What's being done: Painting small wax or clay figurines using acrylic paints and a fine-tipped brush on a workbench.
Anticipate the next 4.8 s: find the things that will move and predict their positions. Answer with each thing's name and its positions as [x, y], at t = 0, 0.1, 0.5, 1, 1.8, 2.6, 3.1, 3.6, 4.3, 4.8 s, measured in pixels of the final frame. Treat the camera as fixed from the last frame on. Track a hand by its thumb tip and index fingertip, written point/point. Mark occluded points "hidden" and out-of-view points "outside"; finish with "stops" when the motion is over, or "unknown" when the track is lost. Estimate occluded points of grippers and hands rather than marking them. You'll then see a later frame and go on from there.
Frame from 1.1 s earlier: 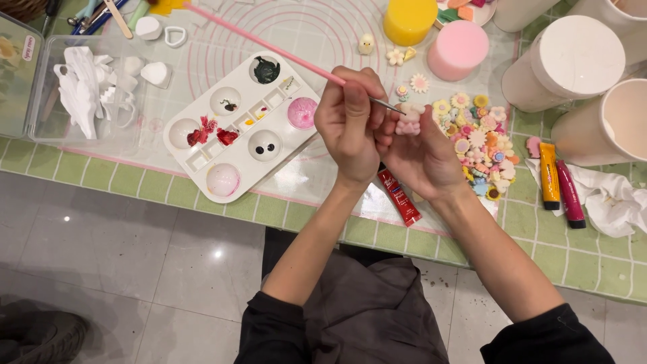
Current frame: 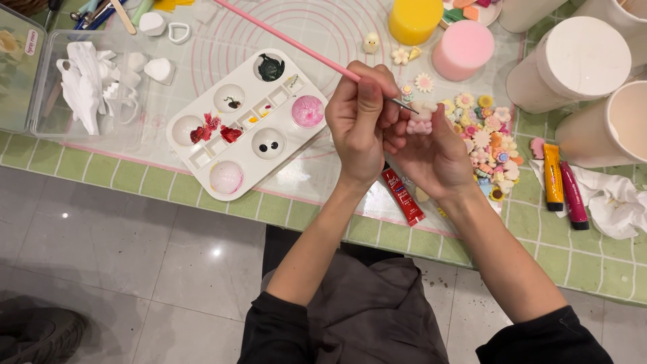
pink fine-tipped paintbrush: [311, 54] [312, 54] [308, 56] [304, 69] [304, 75] stops
left hand: [366, 81]/[388, 103] [367, 80]/[387, 101] [369, 83]/[387, 103] [374, 94]/[389, 103] [376, 96]/[391, 103] stops

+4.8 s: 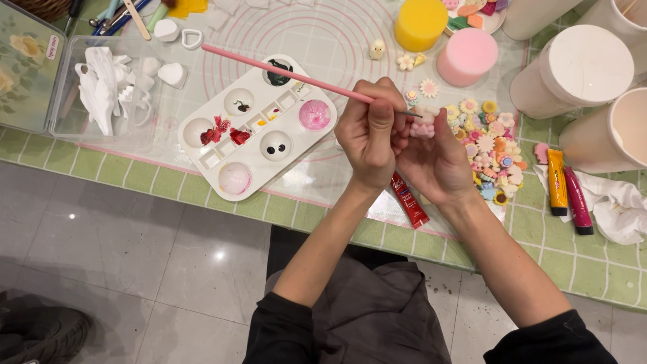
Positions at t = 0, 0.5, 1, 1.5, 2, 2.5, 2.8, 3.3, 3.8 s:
pink fine-tipped paintbrush: [311, 81] [312, 81] [311, 83] [313, 81] [312, 83] [313, 83] [314, 82] [309, 84] [149, 103]
left hand: [382, 100]/[395, 111] [382, 100]/[395, 111] [381, 102]/[395, 110] [383, 100]/[396, 111] [382, 101]/[396, 111] [384, 99]/[396, 111] [384, 99]/[396, 111] [378, 100]/[392, 109] [226, 112]/[244, 123]
right hand: [447, 110]/[406, 119] [449, 109]/[409, 118] [448, 110]/[408, 119] [447, 109]/[410, 119] [447, 110]/[409, 119] [448, 109]/[407, 119] [448, 109]/[408, 119] [450, 110]/[409, 123] [458, 116]/[421, 132]

